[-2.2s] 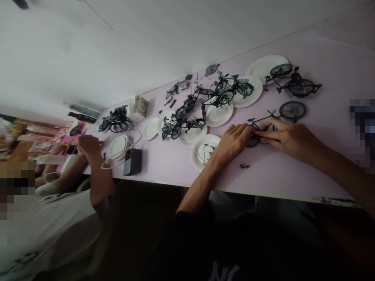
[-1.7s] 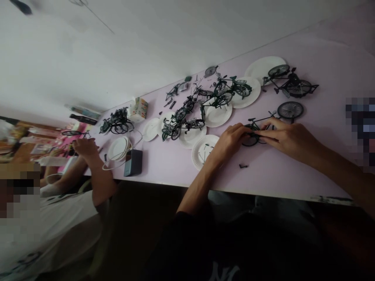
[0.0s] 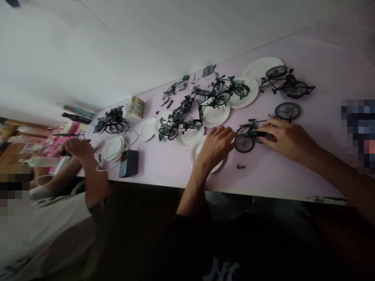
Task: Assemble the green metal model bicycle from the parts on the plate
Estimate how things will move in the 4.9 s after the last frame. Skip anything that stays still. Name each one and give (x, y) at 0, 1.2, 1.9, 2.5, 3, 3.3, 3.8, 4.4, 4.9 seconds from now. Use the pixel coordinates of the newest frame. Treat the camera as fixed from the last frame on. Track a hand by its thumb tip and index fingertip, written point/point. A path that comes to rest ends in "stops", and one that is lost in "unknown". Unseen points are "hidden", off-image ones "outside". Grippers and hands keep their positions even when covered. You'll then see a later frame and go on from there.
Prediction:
spoked model bicycle wheel: (244, 142) (244, 142) (242, 143) (238, 142) (236, 146) (233, 142) hidden hidden hidden
left hand: (237, 143)/(238, 139) (249, 132)/(246, 133) (247, 154)/(248, 153) (246, 148)/(248, 145) (237, 155)/(237, 152) (241, 150)/(243, 147) (247, 140)/(248, 140) (243, 134)/(242, 136) (244, 133)/(243, 136)
right hand: (259, 135)/(255, 131) (259, 136)/(254, 133) (262, 131)/(258, 131) (265, 130)/(251, 128) (254, 139)/(246, 132) (255, 137)/(247, 128) (259, 136)/(249, 126) (258, 135)/(251, 124) (260, 136)/(255, 125)

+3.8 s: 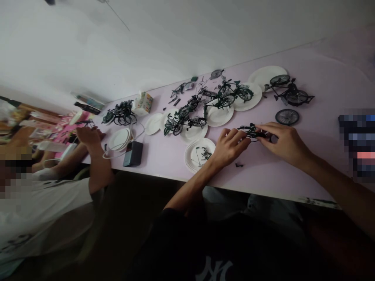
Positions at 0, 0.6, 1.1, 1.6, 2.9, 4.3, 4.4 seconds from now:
green model bicycle frame: (254, 132) (255, 133) (256, 134) (256, 136) (262, 144) stops
left hand: (246, 141)/(248, 141) (244, 135)/(242, 137) (244, 134)/(243, 137) (244, 136)/(245, 135) (251, 153)/(256, 151) stops
right hand: (258, 137)/(249, 128) (257, 137)/(252, 127) (258, 138)/(255, 128) (258, 140)/(254, 129) (258, 137)/(260, 140) (255, 140)/(256, 144) (255, 140)/(256, 144)

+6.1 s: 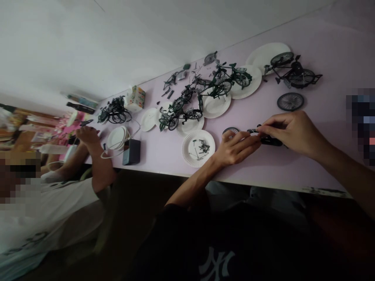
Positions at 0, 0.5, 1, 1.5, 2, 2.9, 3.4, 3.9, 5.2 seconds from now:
left hand: (252, 143)/(258, 143) (251, 144)/(257, 144) (251, 144)/(257, 143) (252, 142)/(257, 143) (252, 141)/(257, 141) (250, 140)/(257, 141) (249, 140)/(256, 140) (249, 138)/(256, 138) (252, 135)/(254, 137)

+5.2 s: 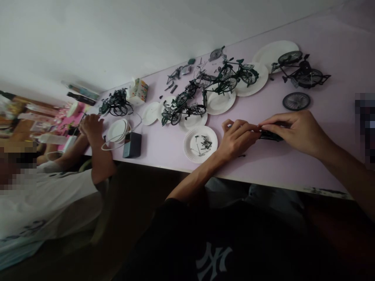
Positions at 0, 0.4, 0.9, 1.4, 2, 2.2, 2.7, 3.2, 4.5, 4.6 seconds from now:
spoked model bicycle wheel: hidden hidden hidden hidden hidden hidden hidden (236, 132) (268, 140) (268, 139)
left hand: (256, 133)/(257, 135) (255, 134)/(259, 134) (255, 136)/(260, 135) (256, 137)/(261, 136) (257, 135)/(258, 136) (257, 136)/(260, 136) (257, 137)/(262, 136) (238, 139)/(239, 132) (257, 146)/(264, 144) (256, 145)/(263, 144)

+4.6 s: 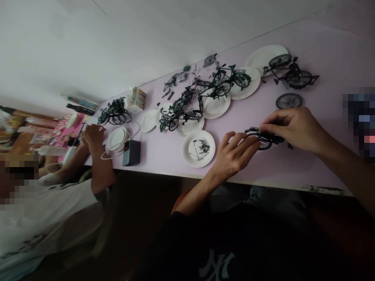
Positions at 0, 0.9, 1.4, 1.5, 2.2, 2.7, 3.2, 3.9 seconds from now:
green model bicycle frame: (267, 136) (267, 138) (268, 138) (268, 138) (269, 139) (269, 139) (264, 130) (263, 123)
spoked model bicycle wheel: (262, 140) (262, 141) (263, 140) (263, 140) (263, 142) (263, 142) (268, 132) hidden
left hand: (252, 146)/(259, 145) (250, 141)/(256, 140) (250, 141)/(256, 140) (250, 142)/(256, 141) (252, 142)/(254, 143) (253, 140)/(254, 139) (254, 132)/(252, 127) (253, 128)/(252, 119)
right hand: (257, 128)/(259, 127) (256, 130)/(258, 128) (256, 130)/(258, 129) (256, 130)/(258, 129) (256, 131)/(259, 130) (257, 129)/(258, 131) (257, 138)/(252, 128) (261, 128)/(257, 113)

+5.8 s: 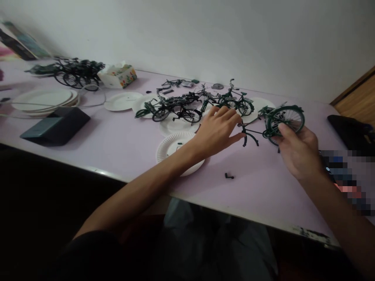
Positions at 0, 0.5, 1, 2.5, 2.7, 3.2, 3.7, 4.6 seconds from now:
green model bicycle frame: (270, 124) (258, 121) (251, 122) (251, 125) (251, 125) (251, 126) (258, 125) (266, 129)
spoked model bicycle wheel: (288, 125) (272, 130) (258, 140) (259, 143) (259, 143) (258, 143) (263, 140) (271, 145)
left hand: (243, 133)/(238, 124) (234, 121)/(245, 104) (241, 118)/(236, 99) (251, 126)/(248, 135) (249, 126)/(246, 135) (247, 125)/(247, 134) (249, 129)/(257, 127) (258, 145)/(263, 134)
right hand: (277, 125)/(278, 122) (265, 131)/(267, 128) (251, 143)/(253, 140) (252, 144)/(252, 145) (251, 145)/(250, 148) (249, 145)/(248, 146) (255, 141)/(253, 142) (270, 146)/(265, 147)

